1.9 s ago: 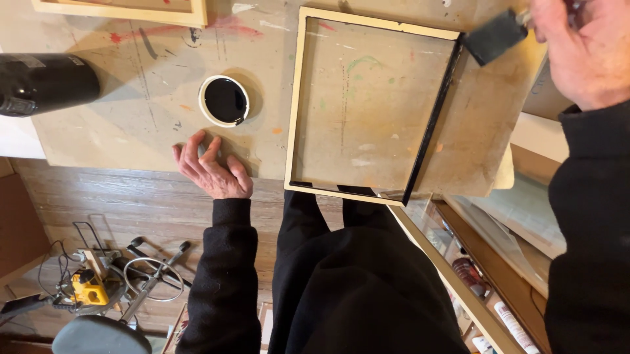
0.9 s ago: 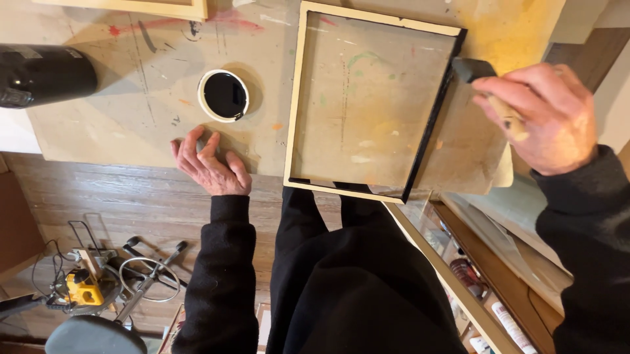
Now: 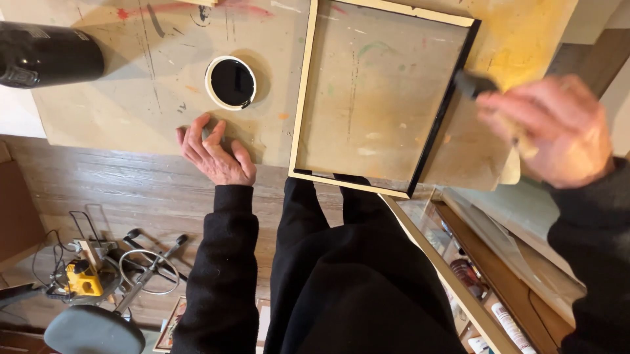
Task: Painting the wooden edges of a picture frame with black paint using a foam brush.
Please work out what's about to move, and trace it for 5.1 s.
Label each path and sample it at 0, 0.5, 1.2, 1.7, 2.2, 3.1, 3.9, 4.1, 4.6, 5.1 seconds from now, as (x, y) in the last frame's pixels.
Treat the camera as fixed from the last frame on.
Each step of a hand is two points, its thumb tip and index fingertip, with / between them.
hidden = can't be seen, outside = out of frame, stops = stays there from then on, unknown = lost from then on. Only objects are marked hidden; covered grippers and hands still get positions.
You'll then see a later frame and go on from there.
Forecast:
black foam brush with wooden handle: (497, 113) (497, 115) (482, 114) (472, 143) (454, 177) (447, 258) (402, 236) (398, 237) (386, 233) (397, 234)
left hand: (231, 144)/(219, 126) (233, 142)/(221, 125) (233, 140)/(221, 122) (234, 140)/(222, 122) (232, 138)/(221, 121) (235, 143)/(220, 120) (232, 158)/(228, 124) stops
right hand: (478, 118)/(481, 100) (482, 126)/(485, 108) (475, 121)/(480, 105) (462, 154)/(464, 136) (449, 184)/(447, 166) (433, 259)/(439, 244) (393, 230)/(406, 230) (388, 231)/(404, 229) (379, 231)/(397, 225) (387, 229)/(402, 225)

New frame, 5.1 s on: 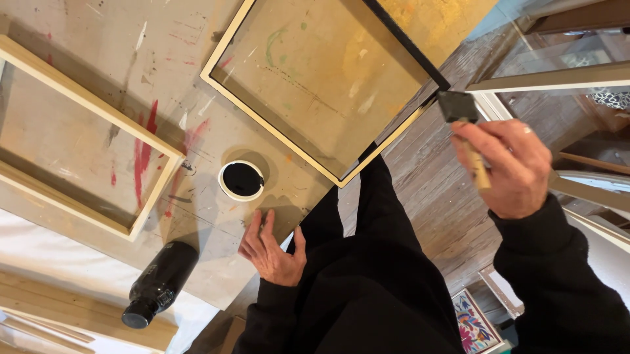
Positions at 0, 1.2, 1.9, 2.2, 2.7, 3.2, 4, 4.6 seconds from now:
black foam brush with wooden handle: (467, 139) (445, 150) (445, 153) (408, 190) (396, 205) (446, 199) (398, 213) (389, 215)
right hand: (455, 143)/(457, 128) (434, 156)/(435, 142) (434, 161)/(429, 145) (415, 185)/(404, 171) (397, 203)/(389, 188) (420, 196)/(424, 188) (382, 208)/(394, 201) (375, 210)/(386, 201)

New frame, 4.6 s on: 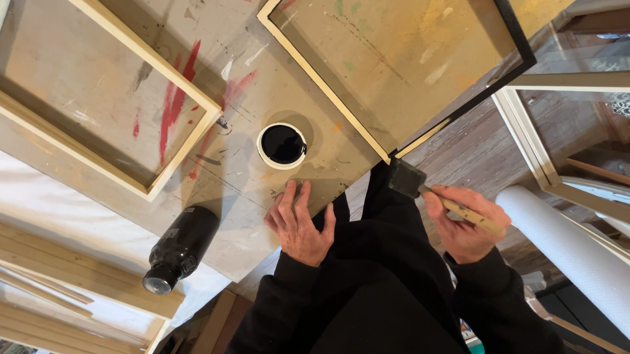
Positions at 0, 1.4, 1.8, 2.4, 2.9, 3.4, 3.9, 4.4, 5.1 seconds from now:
black foam brush with wooden handle: (444, 201) (471, 179) (457, 185) (527, 150) (522, 156) (505, 157) (560, 146) (464, 186) (400, 223)
right hand: (429, 194)/(442, 186) (458, 171)/(469, 163) (443, 182)/(453, 171) (504, 143)/(515, 138) (501, 148)/(514, 142) (493, 148)/(502, 136) (543, 139)/(563, 128) (474, 181)/(477, 167) (399, 226)/(401, 211)

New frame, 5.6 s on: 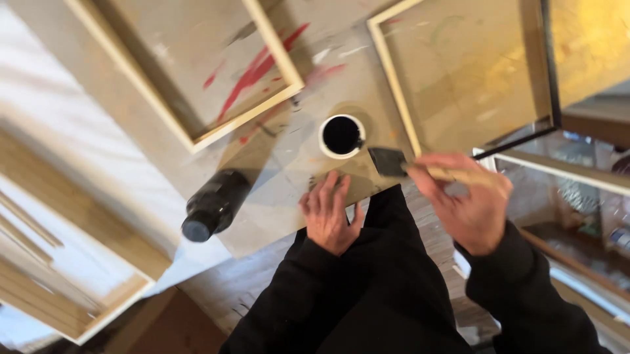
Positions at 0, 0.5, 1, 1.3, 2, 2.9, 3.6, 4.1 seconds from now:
black foam brush with wooden handle: (435, 172) (367, 139) (389, 133) (392, 137) (454, 124) (429, 4) (414, 52) (423, 50)
left hand: (357, 205)/(344, 176) (360, 205)/(339, 179) (347, 170)/(300, 140) (350, 168)/(303, 135) (344, 165)/(307, 141) (339, 174)/(311, 156) stops
right hand: (415, 170)/(422, 159) (353, 143)/(359, 133) (375, 133)/(382, 131) (376, 136)/(384, 133) (426, 127)/(434, 122) (415, 9)/(418, 8) (403, 55)/(401, 40) (406, 57)/(401, 43)

